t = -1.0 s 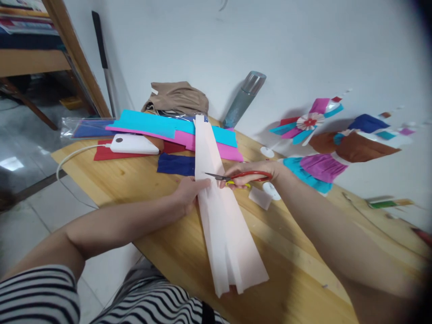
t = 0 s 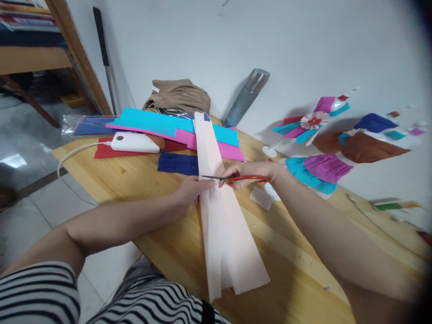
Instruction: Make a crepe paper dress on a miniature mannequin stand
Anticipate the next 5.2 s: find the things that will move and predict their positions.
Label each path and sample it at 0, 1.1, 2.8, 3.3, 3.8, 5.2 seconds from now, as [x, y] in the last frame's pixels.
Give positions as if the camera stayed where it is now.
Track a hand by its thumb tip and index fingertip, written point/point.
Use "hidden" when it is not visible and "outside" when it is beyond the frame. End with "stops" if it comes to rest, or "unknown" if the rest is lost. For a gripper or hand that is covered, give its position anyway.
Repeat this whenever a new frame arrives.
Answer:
scissors with red and yellow handles: hidden [230, 183] [276, 247] [271, 256] [280, 260] [280, 260]
long pale pink crepe paper sheet: [219, 202] [219, 203] [220, 144] [181, 128] stops
short pale pink crepe paper strip: hidden hidden [233, 176] [199, 154] [223, 124] [305, 213]
left hand: [219, 184]/[217, 183] [223, 187]/[222, 184] [195, 102]/[193, 103] [184, 118]/[180, 118] [226, 88]/[223, 94] [347, 188]/[330, 185]

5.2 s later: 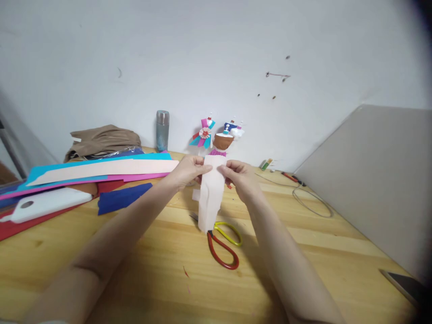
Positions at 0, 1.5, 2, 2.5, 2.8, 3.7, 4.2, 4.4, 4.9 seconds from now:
short pale pink crepe paper strip: [211, 193] [214, 174] [211, 173] [211, 176] [210, 173] [214, 171] [215, 172] stops
left hand: [217, 169]/[214, 171] [215, 153]/[209, 156] [214, 154]/[209, 157] [210, 158]/[206, 159] [211, 157]/[209, 154] [209, 157]/[212, 158] [214, 155]/[210, 156] [212, 157]/[209, 157] [224, 163]/[219, 158]
right hand: [218, 167]/[223, 173] [225, 161]/[230, 164] [222, 160]/[226, 166] [219, 161]/[224, 166] [220, 161]/[224, 161] [226, 159]/[227, 163] [224, 160]/[230, 165] [224, 162]/[230, 165] [226, 161]/[226, 159]

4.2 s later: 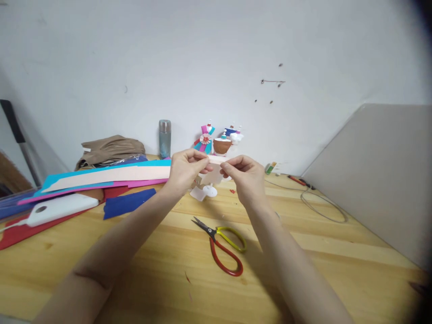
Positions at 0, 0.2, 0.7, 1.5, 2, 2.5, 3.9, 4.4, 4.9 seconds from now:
short pale pink crepe paper strip: [213, 175] [214, 175] [214, 176] [209, 192] [216, 193] [217, 201] [207, 200] [212, 201] [212, 200]
left hand: [211, 159]/[207, 160] [210, 160]/[206, 161] [220, 166]/[216, 162] [214, 167]/[208, 172] [216, 166]/[211, 167] [216, 164]/[217, 159] [214, 166]/[211, 173] stops

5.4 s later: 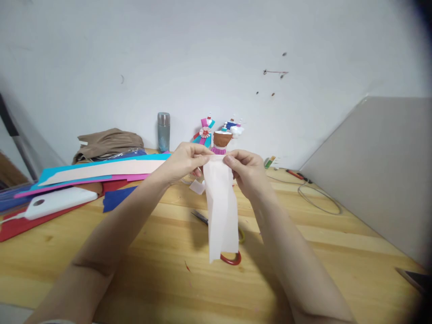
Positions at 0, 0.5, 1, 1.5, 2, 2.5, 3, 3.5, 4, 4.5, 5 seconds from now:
short pale pink crepe paper strip: [221, 207] [212, 188] [201, 175] [208, 165] [217, 176] [206, 171] [201, 176] [192, 178] [191, 192] [195, 186] [184, 181]
left hand: [214, 160]/[216, 162] [207, 161]/[208, 162] [208, 155]/[204, 154] [203, 153]/[198, 151] [203, 141]/[199, 153] [204, 169]/[195, 175] [202, 185]/[191, 187] [194, 187]/[183, 191] [193, 196]/[185, 199] [197, 200]/[190, 204] [185, 184]/[178, 192]
right hand: [222, 158]/[224, 163] [222, 157]/[225, 160] [217, 159]/[223, 161] [224, 154]/[226, 155] [213, 165]/[212, 166] [206, 166]/[207, 171] [198, 177]/[198, 177] [189, 184]/[190, 185] [186, 192]/[189, 192] [191, 183]/[192, 182] [192, 190]/[190, 177]

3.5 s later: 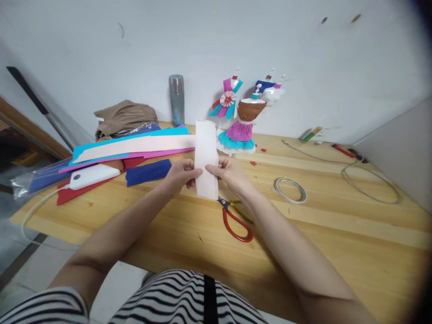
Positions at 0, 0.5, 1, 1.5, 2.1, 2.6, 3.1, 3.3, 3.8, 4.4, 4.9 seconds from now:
short pale pink crepe paper strip: [207, 160] [205, 174] [210, 169] [198, 164] [202, 159] [199, 160] [199, 160] [203, 163] stops
left hand: [208, 170]/[197, 173] [208, 180]/[199, 180] [211, 185]/[204, 187] [198, 168]/[191, 174] [199, 171]/[198, 166] [199, 168]/[194, 170] [196, 165]/[192, 170] [200, 171]/[195, 175] [203, 177]/[198, 180] [199, 175]/[204, 173] [200, 175]/[202, 175]
right hand: [203, 167]/[205, 167] [200, 175]/[203, 173] [205, 166]/[207, 163] [206, 174]/[204, 159] [204, 166]/[207, 166] [202, 167]/[205, 168] [202, 170]/[207, 172] [206, 175]/[211, 178] [209, 177]/[218, 180] [215, 177]/[211, 175] [214, 177]/[215, 180]

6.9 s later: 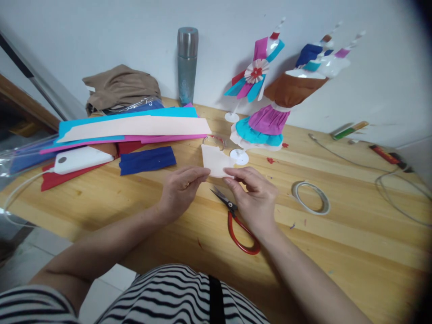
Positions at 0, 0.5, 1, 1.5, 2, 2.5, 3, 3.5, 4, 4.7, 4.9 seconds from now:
short pale pink crepe paper strip: [215, 162] [216, 161] [216, 161] [217, 164] [207, 168] [219, 170] [221, 174] [224, 175] [221, 169] [216, 167] [216, 167]
left hand: [205, 175]/[212, 175] [205, 174]/[211, 174] [203, 170]/[205, 176] [202, 171]/[205, 177] [209, 183]/[215, 189] [214, 184]/[212, 187] [232, 204]/[210, 187] [223, 195]/[216, 176] [213, 179]/[207, 183] [213, 179]/[208, 182] [217, 181]/[210, 183]
right hand: [227, 177]/[222, 173] [229, 177]/[223, 179] [225, 179]/[223, 184] [228, 179]/[225, 179] [218, 187]/[216, 189] [242, 170]/[245, 176] [232, 178]/[232, 181] [228, 184]/[230, 184] [231, 188]/[235, 176] [221, 183]/[223, 178] [223, 181]/[225, 177]

